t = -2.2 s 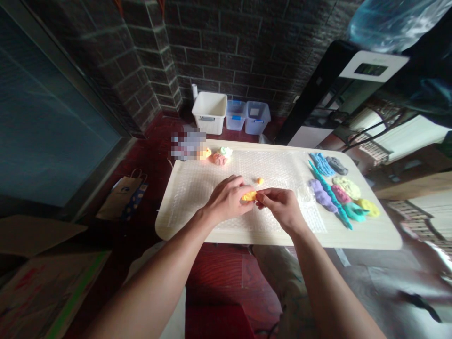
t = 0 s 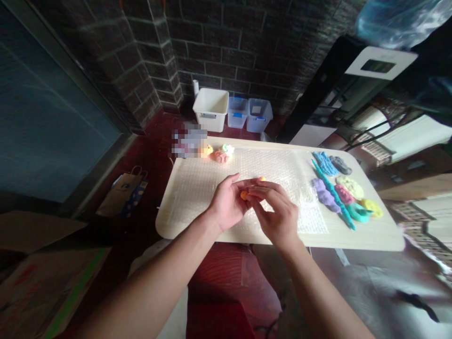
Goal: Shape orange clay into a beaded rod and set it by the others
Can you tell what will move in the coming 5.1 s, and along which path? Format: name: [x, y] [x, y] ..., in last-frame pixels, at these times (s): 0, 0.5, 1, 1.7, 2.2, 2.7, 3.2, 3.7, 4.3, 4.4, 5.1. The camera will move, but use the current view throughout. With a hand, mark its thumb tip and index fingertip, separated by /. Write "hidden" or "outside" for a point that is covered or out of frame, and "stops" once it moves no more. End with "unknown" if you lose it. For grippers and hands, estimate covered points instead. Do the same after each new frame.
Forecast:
small pinched orange clay piece: [244, 195] [237, 188] [230, 183] [230, 184] [223, 185] [246, 180] [234, 173] [237, 170] [249, 182] [249, 181] [239, 170]
left hand: [241, 174]/[259, 182] [231, 165]/[233, 187] [237, 175]/[236, 166] [236, 172]/[236, 170] [225, 158]/[227, 183] [248, 180]/[251, 172] [237, 166]/[239, 172] [240, 169]/[244, 165] [257, 190]/[254, 179] [256, 187]/[254, 175] [236, 166]/[242, 167]
right hand: [252, 197]/[245, 194] [242, 207]/[237, 184] [257, 190]/[254, 181] [262, 189]/[255, 184] [261, 190]/[254, 185] [263, 187]/[258, 181] [285, 179]/[279, 174] [260, 182]/[259, 172] [264, 190]/[267, 180] [266, 190]/[267, 178] [266, 189]/[262, 183]

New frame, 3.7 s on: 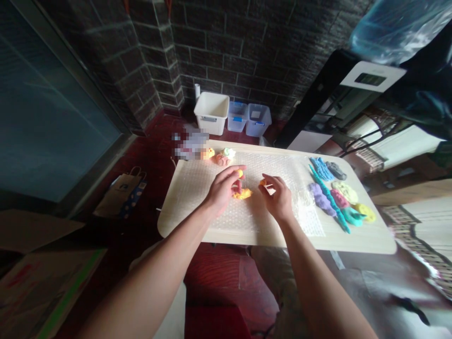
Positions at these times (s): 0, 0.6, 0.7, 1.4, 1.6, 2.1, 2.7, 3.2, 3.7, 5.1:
elongated orange clay lump: [243, 194] [243, 194] [243, 194] [243, 194] [243, 194] [247, 192] [252, 194] [242, 196] stops
small pinched orange clay piece: [240, 173] [251, 185] [251, 184] [242, 173] [223, 176] hidden hidden hidden hidden hidden
left hand: [243, 172]/[246, 169] [259, 192]/[255, 182] [258, 189]/[256, 178] [238, 169]/[245, 170] [226, 172]/[229, 176] [248, 197]/[250, 191] [251, 198]/[256, 195] [246, 196]/[244, 203] [252, 198]/[242, 205] [254, 202]/[246, 208]
right hand: [261, 185]/[260, 176] [266, 193]/[268, 183] [268, 193]/[269, 182] [266, 192]/[262, 187] [263, 193]/[261, 183] [254, 195]/[249, 192] [256, 195]/[255, 196] [252, 204]/[248, 203] [249, 200]/[249, 201] [248, 205]/[251, 206]

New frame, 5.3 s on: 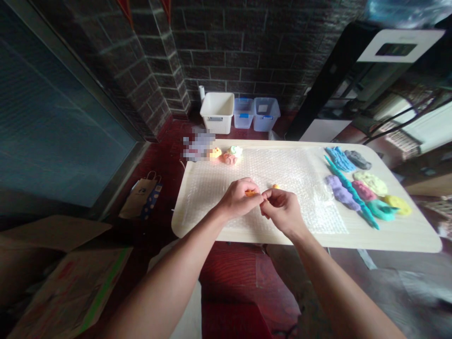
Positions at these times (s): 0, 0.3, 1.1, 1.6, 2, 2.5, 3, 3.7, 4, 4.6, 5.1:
elongated orange clay lump: [251, 193] [250, 189] [260, 191] [256, 192] hidden hidden hidden hidden hidden [256, 194] [256, 194]
small pinched orange clay piece: hidden hidden hidden [239, 175] [259, 190] [260, 189] [261, 188] [265, 185] [265, 183] hidden hidden
left hand: [262, 197]/[254, 204] [250, 183]/[249, 192] [259, 193]/[262, 188] [251, 176]/[250, 172] [264, 178]/[267, 191] [265, 183]/[266, 186] [264, 184]/[266, 189] [265, 184]/[266, 184] [267, 184]/[267, 185] [242, 169]/[251, 174] [238, 169]/[246, 175]
right hand: [258, 203]/[261, 204] [275, 186]/[276, 191] [260, 190]/[259, 189] [260, 189]/[261, 186] [263, 191]/[259, 189] [263, 194]/[260, 177] [259, 194]/[253, 180] [267, 188]/[261, 180] [265, 193]/[262, 176] [291, 176]/[290, 173] [308, 168]/[299, 182]

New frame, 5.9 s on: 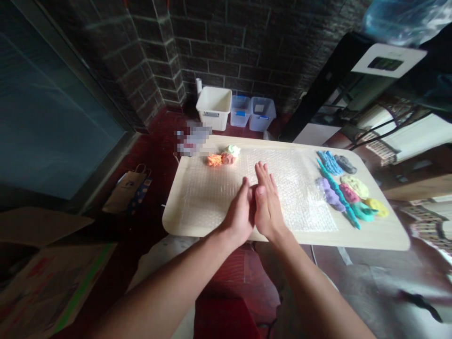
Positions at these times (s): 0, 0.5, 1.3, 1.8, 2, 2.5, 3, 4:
small pinched orange clay piece: hidden hidden [246, 187] [263, 181] [267, 190] [262, 189] [273, 187] [282, 191]
left hand: [247, 175]/[269, 176] [258, 177]/[261, 193] [248, 179]/[250, 177] [266, 179]/[267, 177] [270, 184]/[267, 190] [272, 192]/[274, 193] [249, 172]/[257, 183] [248, 176]/[253, 184]
right hand: [255, 191]/[256, 165] [242, 203]/[249, 167] [283, 182]/[269, 178] [279, 184]/[272, 175] [262, 196]/[261, 179] [262, 196]/[259, 185] [268, 189]/[270, 183] [283, 175]/[281, 189]

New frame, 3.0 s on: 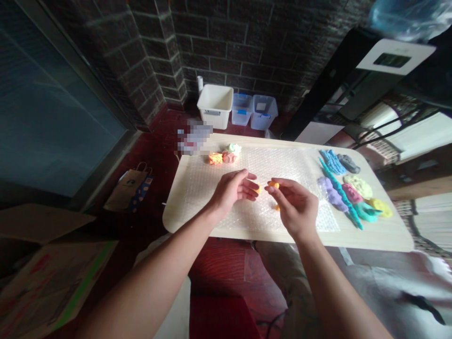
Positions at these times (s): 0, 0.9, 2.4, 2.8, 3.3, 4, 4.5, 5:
small pinched orange clay piece: [275, 186] [285, 190] hidden [281, 188] [281, 189] [281, 190] [284, 191] [287, 193]
left hand: [251, 171]/[258, 182] [250, 174]/[255, 183] [254, 178]/[257, 187] [255, 179]/[258, 187] stops
right hand: [270, 188]/[273, 182] [286, 174]/[283, 188] [290, 172]/[295, 198] [279, 179]/[278, 185] [274, 180]/[273, 181] [280, 176]/[278, 191] [281, 173]/[288, 198] [283, 174]/[282, 189]

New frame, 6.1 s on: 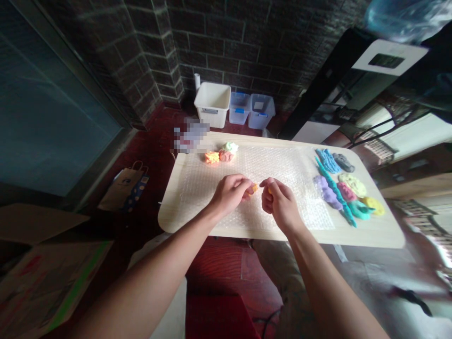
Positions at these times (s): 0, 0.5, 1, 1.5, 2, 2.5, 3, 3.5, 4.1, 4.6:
elongated orange clay lump: [254, 188] [254, 188] [254, 188] [254, 188] [254, 188] [251, 189] [246, 179] [245, 180] [250, 195] [252, 197]
small pinched orange clay piece: [270, 191] [271, 189] [272, 186] [273, 184] [279, 187] [277, 186] [275, 186] [271, 191] hidden hidden
left hand: [253, 181]/[254, 188] [252, 181]/[254, 188] [252, 182]/[254, 189] [252, 182]/[254, 189] [252, 182]/[253, 190] [255, 194]/[252, 183] [246, 185]/[251, 179] [246, 182]/[248, 183] [251, 171]/[254, 186] [256, 175]/[256, 193]
right hand: [268, 176]/[265, 190] [275, 172]/[269, 192] [283, 174]/[293, 198] [277, 179]/[268, 176] [275, 177]/[275, 186] [276, 178]/[277, 183] [273, 188]/[274, 181] [272, 188]/[275, 183] [252, 202]/[249, 189] [253, 203]/[249, 196]

